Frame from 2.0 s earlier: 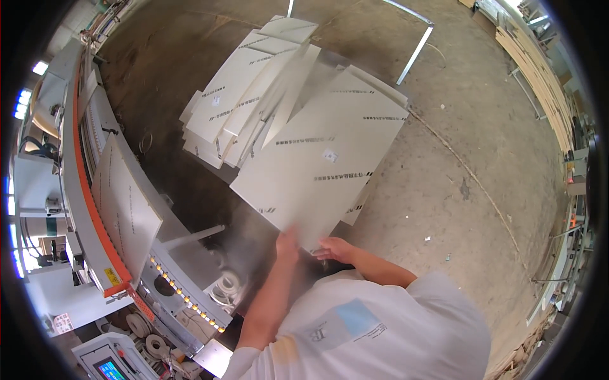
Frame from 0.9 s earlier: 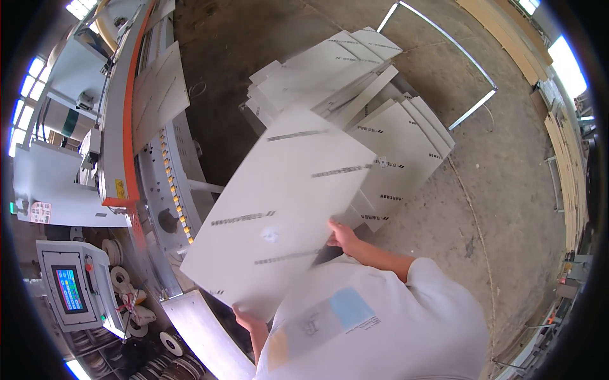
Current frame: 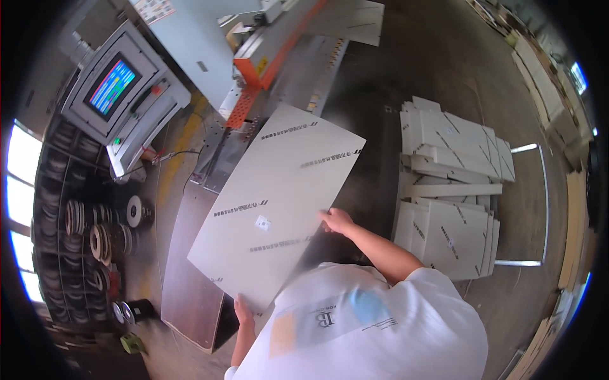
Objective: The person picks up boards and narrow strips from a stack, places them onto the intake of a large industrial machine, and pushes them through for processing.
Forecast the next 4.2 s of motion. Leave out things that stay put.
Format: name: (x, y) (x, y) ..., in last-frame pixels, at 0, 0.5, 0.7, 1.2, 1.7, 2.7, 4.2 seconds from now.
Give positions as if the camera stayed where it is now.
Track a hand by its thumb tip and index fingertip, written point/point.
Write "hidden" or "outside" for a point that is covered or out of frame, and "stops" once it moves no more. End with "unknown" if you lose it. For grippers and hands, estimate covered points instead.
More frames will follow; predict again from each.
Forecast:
large beige board: (276, 204) (252, 199) (251, 195) (257, 182) (270, 153) (315, 3) (315, 3)
long narrow beige strip: (455, 190) (455, 190) (455, 190) (455, 190) (455, 190) (447, 208) (440, 191)
left hand: (239, 295)/(244, 292) (237, 285)/(246, 281) (237, 283)/(246, 278) (237, 263)/(248, 258) (246, 233)/(254, 232) (309, 253)/(306, 258) (330, 196)/(328, 162)
right hand: (319, 213)/(324, 221) (301, 200)/(303, 194) (299, 201)/(302, 194) (306, 181)/(307, 174) (342, 189)/(342, 188) (439, 194)/(444, 206) (461, 175)/(455, 163)

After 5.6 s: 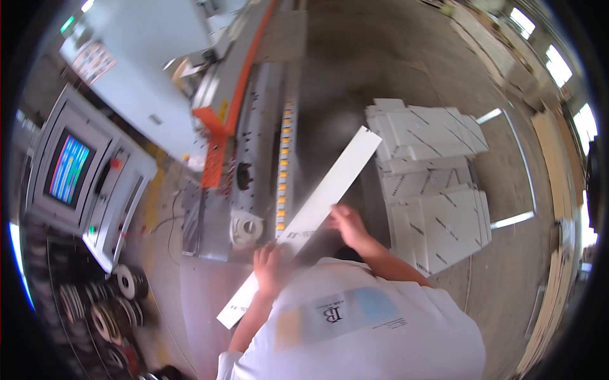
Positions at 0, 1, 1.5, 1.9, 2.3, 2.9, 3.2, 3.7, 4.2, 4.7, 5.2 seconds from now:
long narrow beige strip: (303, 226) (190, 266) (194, 250) (186, 228) (180, 226) (196, 197) hidden hidden hidden hidden hidden
left hand: (291, 261)/(282, 246) (214, 236)/(212, 231) (215, 202)/(212, 193) (214, 265)/(210, 259) (213, 256)/(211, 251) (216, 211)/(213, 205) (235, 213)/(232, 205) (303, 252)/(302, 248) (318, 266)/(318, 255) (317, 284)/(315, 282) (325, 285)/(325, 284)
right hand: (334, 208)/(328, 213) (366, 243)/(368, 245) (369, 252)/(371, 254) (369, 253)/(372, 253) (354, 238)/(355, 239) (370, 253)/(372, 255) (376, 265)/(376, 268) (385, 261)/(380, 263) (414, 273)/(416, 276) (419, 268)/(437, 267) (439, 267)/(430, 272)

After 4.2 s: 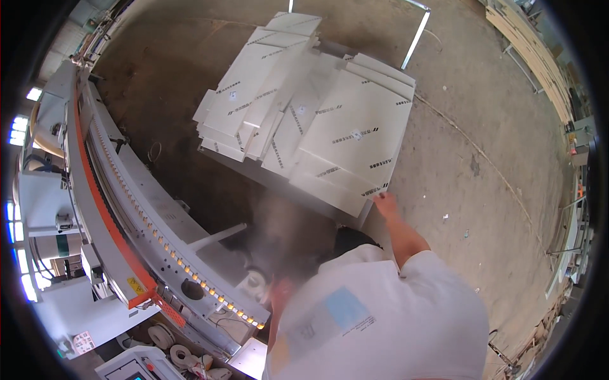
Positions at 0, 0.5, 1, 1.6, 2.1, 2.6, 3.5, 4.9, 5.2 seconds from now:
square beige board: (357, 131) (356, 124) (356, 125) (366, 167) (318, 223) (236, 301) (205, 349) (86, 276) (86, 276)
medium rectangular beige board: hidden hidden hidden (366, 105) (366, 105) (366, 105) (366, 105) (366, 105) (361, 138)
left hand: (291, 288)/(285, 278) (304, 299)/(304, 297) (309, 295)/(310, 292) (327, 202)/(328, 200) (315, 246)/(320, 250) (292, 316)/(295, 311) (280, 344)/(283, 342) (307, 296)/(303, 290) (305, 289)/(303, 283)
right hand: (374, 198)/(379, 196) (376, 185)/(390, 166) (395, 158)/(395, 167) (407, 214)/(399, 222) (393, 202)/(385, 207) (305, 223)/(316, 223) (259, 301)/(262, 289) (387, 205)/(392, 204) (384, 190)/(382, 197)

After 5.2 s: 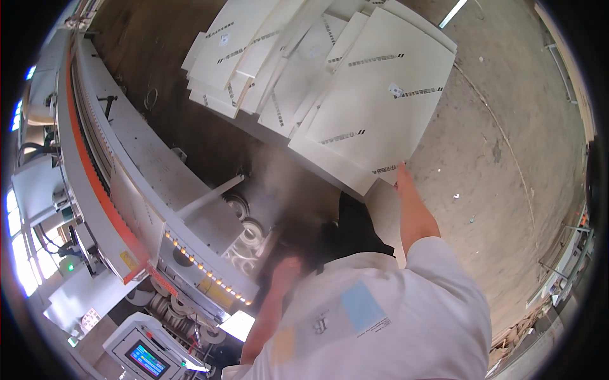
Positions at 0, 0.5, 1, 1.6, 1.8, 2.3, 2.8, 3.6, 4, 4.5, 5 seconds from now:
medium rectangular beige board: (381, 93) (353, 105) (320, 160) (270, 210) (253, 236) (229, 286) (226, 288) (205, 265) (183, 253) (102, 192) (102, 192)
long rectangular beige board: hidden (388, 58) (388, 58) (388, 58) (388, 58) (388, 58) (388, 58) (388, 58) (388, 58) (388, 58) (376, 91)
left hand: (298, 266)/(296, 259) (324, 184)/(327, 181) (280, 233)/(285, 232) (266, 302)/(273, 296) (280, 314)/(283, 306) (287, 322)/(286, 312) (302, 313)/(291, 324) (268, 297)/(252, 301) (244, 278)/(227, 282) (286, 266)/(277, 255) (303, 274)/(298, 267)
right hand: (399, 162)/(396, 167) (369, 184)/(357, 187) (390, 173)/(381, 179) (321, 175)/(322, 182) (274, 198)/(281, 203) (235, 271)/(239, 259) (229, 287)/(233, 272) (202, 257)/(205, 247) (342, 194)/(350, 190) (379, 183)/(383, 184) (373, 170)/(369, 176)

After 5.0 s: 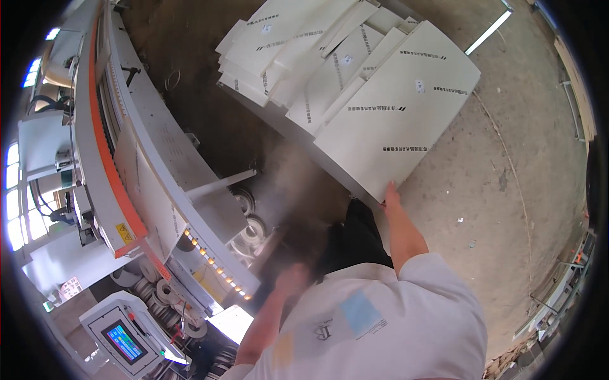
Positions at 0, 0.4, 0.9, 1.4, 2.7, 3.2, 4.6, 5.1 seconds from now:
long rectangular beige board: (400, 106) (382, 111) (348, 156) (318, 183) (271, 259) (273, 260) (226, 291) (212, 271)
left hand: (307, 274)/(303, 266) (332, 207)/(331, 199) (293, 243)/(293, 236) (264, 287)/(278, 289) (201, 276)/(199, 274) (194, 259)/(196, 256) (321, 333)/(303, 342) (300, 317)/(280, 323)
right hand: (390, 180)/(385, 187) (366, 202)/(354, 206) (406, 182)/(398, 190) (385, 177)/(377, 181) (294, 266)/(307, 266) (292, 272)/(305, 271) (233, 278)/(239, 268) (213, 246)/(218, 237)

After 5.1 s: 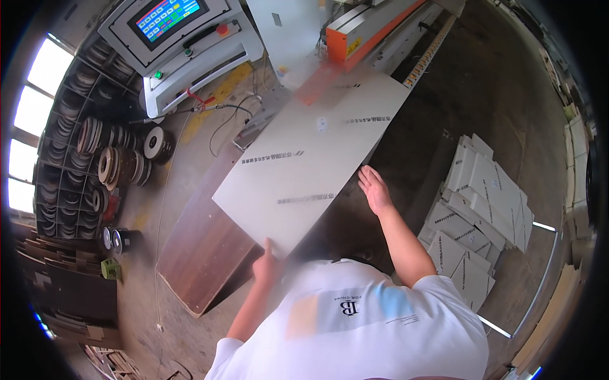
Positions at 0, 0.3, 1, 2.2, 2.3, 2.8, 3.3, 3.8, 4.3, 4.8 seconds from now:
long rectangular beige board: (309, 152) (315, 144) (364, 112) (427, 75) stops
small beige board: (449, 261) (449, 261) (449, 261) (455, 276) (457, 276) (469, 261) (431, 244) (392, 217) (300, 185) (295, 156)
left hand: (287, 261)/(265, 239) (300, 244)/(278, 220) (326, 196)/(320, 169) (363, 260)/(362, 252) (366, 260)/(365, 252) (427, 195)/(426, 199) (405, 170)/(408, 162) (330, 171)/(334, 175) (253, 210)/(241, 204) (298, 200)/(291, 178)
right hand: (371, 172)/(365, 168) (369, 229)/(370, 225) (365, 295)/(366, 294) (421, 295)/(418, 293) (424, 296)/(423, 293) (414, 311)/(427, 307) (434, 298)/(439, 283) (431, 258)/(429, 243) (355, 184)/(354, 187) (381, 185)/(381, 182)

